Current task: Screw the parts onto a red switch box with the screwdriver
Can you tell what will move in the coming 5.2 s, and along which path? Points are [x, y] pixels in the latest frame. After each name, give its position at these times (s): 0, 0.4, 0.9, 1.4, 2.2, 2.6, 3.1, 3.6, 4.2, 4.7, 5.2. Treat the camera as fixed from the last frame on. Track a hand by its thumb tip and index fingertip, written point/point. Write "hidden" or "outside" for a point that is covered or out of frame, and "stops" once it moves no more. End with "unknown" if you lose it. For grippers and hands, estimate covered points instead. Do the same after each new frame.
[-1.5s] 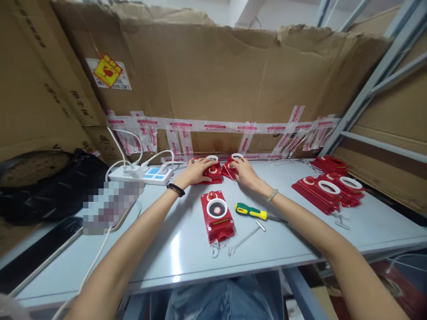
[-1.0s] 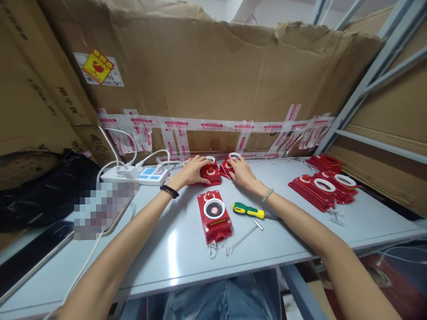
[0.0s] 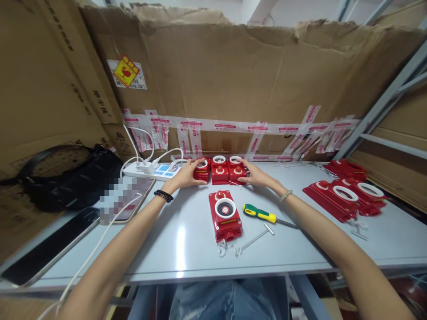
green and yellow screwdriver: [266, 216] [266, 216] [266, 216] [266, 216] [266, 216] [266, 216] [266, 216] [266, 216] [264, 214] [277, 154] [257, 166]
red switch box with white ring: [334, 199] [334, 199] [334, 199] [317, 193] [260, 166] [254, 166] stops
red switch box with white ring: [366, 196] [366, 196] [350, 192] [338, 188] [278, 164] [269, 165] [267, 167] [273, 168] [264, 168] stops
small metal T-shaped hammer: hidden hidden [249, 183] [249, 183] [249, 182] [236, 186] stops
left hand: [206, 183]/[205, 159] [205, 179]/[204, 161] [205, 181]/[206, 169] [205, 184]/[207, 172] [234, 183]/[240, 184] [217, 181]/[220, 186] [201, 177]/[195, 167] [209, 175]/[206, 160] [221, 206]/[223, 182] [223, 225]/[227, 190] [225, 231]/[231, 193]
right hand: [240, 179]/[237, 160] [244, 173]/[245, 157] unknown

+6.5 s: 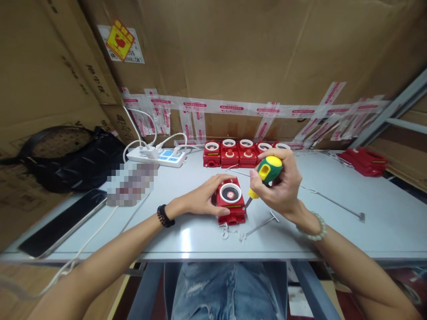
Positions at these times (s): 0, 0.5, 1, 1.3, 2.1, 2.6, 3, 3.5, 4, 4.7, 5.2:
green and yellow screwdriver: [264, 177] [273, 177] [271, 172] [277, 173] [256, 179] [258, 181] [258, 179] [258, 177] [258, 177] [256, 178] [260, 181]
left hand: [230, 215]/[237, 179] [227, 220]/[235, 179] [222, 219]/[233, 183] [226, 221]/[233, 183] [238, 212]/[235, 184] stops
right hand: [251, 172]/[259, 161] [260, 169]/[274, 159] [262, 154]/[271, 153] [270, 159]/[281, 155] [245, 173]/[252, 172] [261, 171]/[253, 168] [248, 175]/[247, 160] [244, 166]/[257, 167] [243, 169]/[255, 168] [246, 176]/[245, 163] [249, 176]/[250, 164]

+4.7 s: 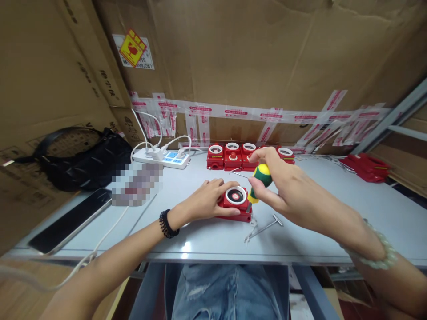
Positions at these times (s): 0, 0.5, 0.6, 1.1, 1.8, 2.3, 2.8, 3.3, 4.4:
green and yellow screwdriver: [259, 181] [263, 184] [261, 182] [264, 182] [268, 181] [266, 182] [260, 185] [260, 181] [270, 180]
left hand: [241, 214]/[239, 187] [241, 214]/[239, 187] [241, 214]/[239, 187] [241, 214]/[239, 187] [241, 214]/[240, 187] [241, 214]/[240, 188] [241, 213]/[237, 190] [240, 212]/[234, 195] [241, 213]/[239, 187]
right hand: [251, 179]/[250, 166] [254, 180]/[255, 168] [252, 175]/[259, 169] [255, 172]/[262, 170] [257, 180]/[264, 164] [249, 175]/[260, 171] [244, 187]/[252, 181] [241, 184]/[252, 173] [267, 179]/[265, 175]

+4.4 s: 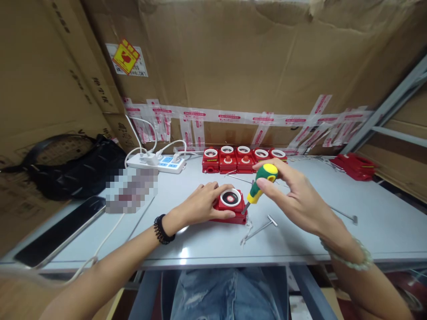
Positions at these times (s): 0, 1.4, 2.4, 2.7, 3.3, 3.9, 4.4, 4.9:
right hand: [258, 181]/[256, 177] [244, 180]/[250, 170] [248, 175]/[252, 161] [245, 177]/[252, 168] [251, 175]/[249, 159] [253, 177]/[252, 160] [243, 184]/[254, 167] [253, 178]/[255, 163]

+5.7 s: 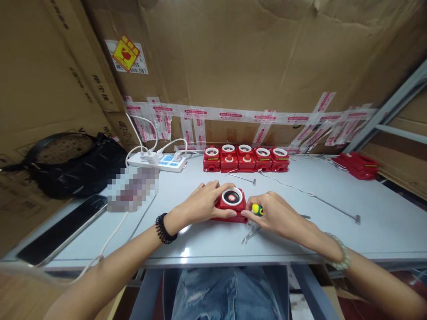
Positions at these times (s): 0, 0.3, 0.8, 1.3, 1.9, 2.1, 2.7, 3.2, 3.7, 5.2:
right hand: [245, 210]/[251, 218] [243, 211]/[246, 213] [245, 210]/[246, 216] [245, 209]/[244, 211] stops

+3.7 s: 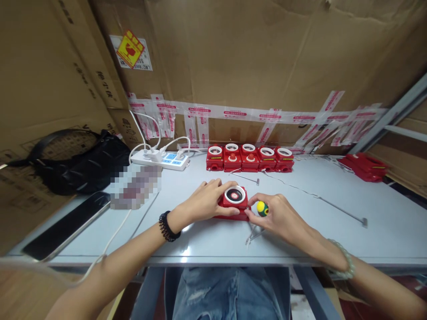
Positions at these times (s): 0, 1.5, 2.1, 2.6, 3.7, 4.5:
red switch box with dark round window: [235, 203] [235, 202] [234, 201] [224, 187] [229, 199] [227, 186]
green and yellow screwdriver: [262, 209] [260, 208] [270, 213] [269, 235] [299, 182] [279, 177]
left hand: [240, 212]/[237, 186] [241, 213]/[237, 186] [239, 210]/[236, 185] [228, 191]/[224, 173] [234, 208]/[232, 185] [228, 202]/[227, 172]
right hand: [248, 211]/[248, 210] [245, 209]/[248, 212] [261, 214]/[259, 219] [261, 241]/[259, 246] [276, 175]/[279, 168] [289, 155]/[291, 161]

